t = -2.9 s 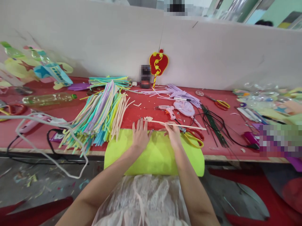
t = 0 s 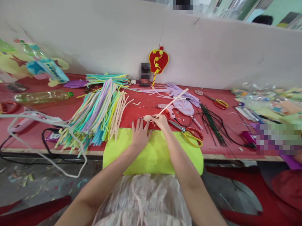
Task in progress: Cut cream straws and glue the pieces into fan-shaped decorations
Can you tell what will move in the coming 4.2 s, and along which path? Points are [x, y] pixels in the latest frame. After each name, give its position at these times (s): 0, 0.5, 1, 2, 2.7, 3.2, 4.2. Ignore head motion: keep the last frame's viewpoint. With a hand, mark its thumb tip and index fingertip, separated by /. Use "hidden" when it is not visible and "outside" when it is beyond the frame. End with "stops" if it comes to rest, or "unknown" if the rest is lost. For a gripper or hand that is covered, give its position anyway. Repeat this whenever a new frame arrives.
long cream fuzzy straw: [169, 105] [175, 114] [176, 112] [182, 115] [182, 114] [182, 115] [173, 110]
small cream fan-shaped decoration: [148, 118] [156, 108] [152, 113] [151, 114] stops
left hand: [151, 130]/[149, 122] [146, 112]/[147, 113] [148, 116]/[150, 118] [150, 117]/[152, 118] [150, 117]/[151, 119] [150, 117]/[151, 117] [147, 116]/[148, 116]
right hand: [149, 117]/[150, 118] [159, 109]/[158, 110] [156, 112]/[155, 113] [155, 112]/[154, 114] [156, 113]/[155, 114] [155, 113]/[154, 113] [154, 115]/[153, 113]

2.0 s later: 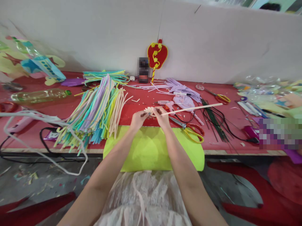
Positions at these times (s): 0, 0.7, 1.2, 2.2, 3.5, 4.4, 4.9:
long cream fuzzy straw: [182, 110] [182, 110] [182, 110] [173, 106] [174, 105] [176, 106] [171, 108]

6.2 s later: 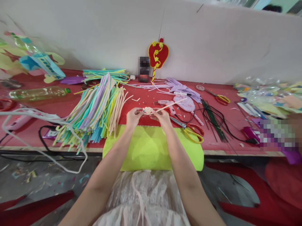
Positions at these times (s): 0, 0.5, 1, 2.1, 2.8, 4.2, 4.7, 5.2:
long cream fuzzy straw: [167, 107] [172, 104] [161, 103] [172, 106] [170, 109] [169, 110] [160, 109] [161, 109]
small cream fan-shaped decoration: [148, 110] [143, 111] [143, 109] [145, 111] [145, 111] [147, 115] [145, 115] [145, 116]
left hand: [144, 112]/[143, 110] [147, 113]/[147, 112] [152, 118]/[153, 117] [140, 105]/[141, 104] [142, 108]/[143, 108] [146, 117]/[146, 114] [139, 113]/[140, 111] [139, 116]/[141, 114]
right hand: [153, 111]/[153, 110] [154, 110]/[154, 111] [154, 111]/[154, 114] [162, 120]/[156, 115] [162, 114]/[159, 112] [161, 115]/[159, 114] [151, 121]/[147, 121] [149, 121]/[146, 121]

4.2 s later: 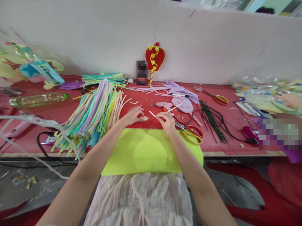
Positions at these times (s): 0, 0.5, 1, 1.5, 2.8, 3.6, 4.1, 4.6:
long cream fuzzy straw: [166, 112] [155, 111] stops
left hand: [144, 120]/[143, 117] [136, 116]/[138, 114] [137, 119]/[138, 117] [143, 130]/[144, 121] stops
right hand: [158, 117]/[156, 117] [148, 124]/[144, 124] [147, 124]/[144, 124] [149, 122]/[145, 120] stops

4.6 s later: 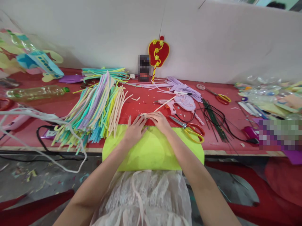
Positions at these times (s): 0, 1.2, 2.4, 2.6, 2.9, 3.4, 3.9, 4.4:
small pink glue gun with orange trigger: [169, 104] [176, 102] [162, 107] [163, 107] [163, 107] [163, 107] [167, 107] [168, 106]
left hand: [146, 128]/[147, 119] [146, 127]/[147, 119] [146, 128]/[147, 119] [146, 128]/[146, 119] [143, 123]/[145, 117] [127, 115]/[129, 112] [138, 106]/[140, 107] [147, 112]/[147, 112]
right hand: [151, 118]/[146, 116] [178, 107]/[180, 105] [159, 114]/[165, 113] [159, 114]/[165, 113] [159, 114]/[165, 113] [160, 114]/[166, 113] [163, 113]/[169, 113] [164, 113]/[170, 112]

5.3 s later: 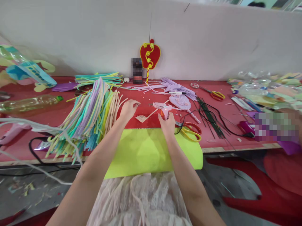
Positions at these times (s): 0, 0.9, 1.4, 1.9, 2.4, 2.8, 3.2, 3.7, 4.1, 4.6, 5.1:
small pink glue gun with orange trigger: [164, 108] [170, 113] [162, 116] stops
left hand: [137, 107]/[141, 105] [143, 125]/[142, 116] [137, 116]/[138, 115] [134, 116]/[136, 115] [134, 117]/[136, 115] [134, 117]/[136, 116] [138, 118]/[141, 117] [134, 115]/[138, 111] [122, 108]/[125, 107] stops
right hand: [160, 115]/[166, 113] [166, 119]/[173, 118] [160, 123]/[167, 117] stops

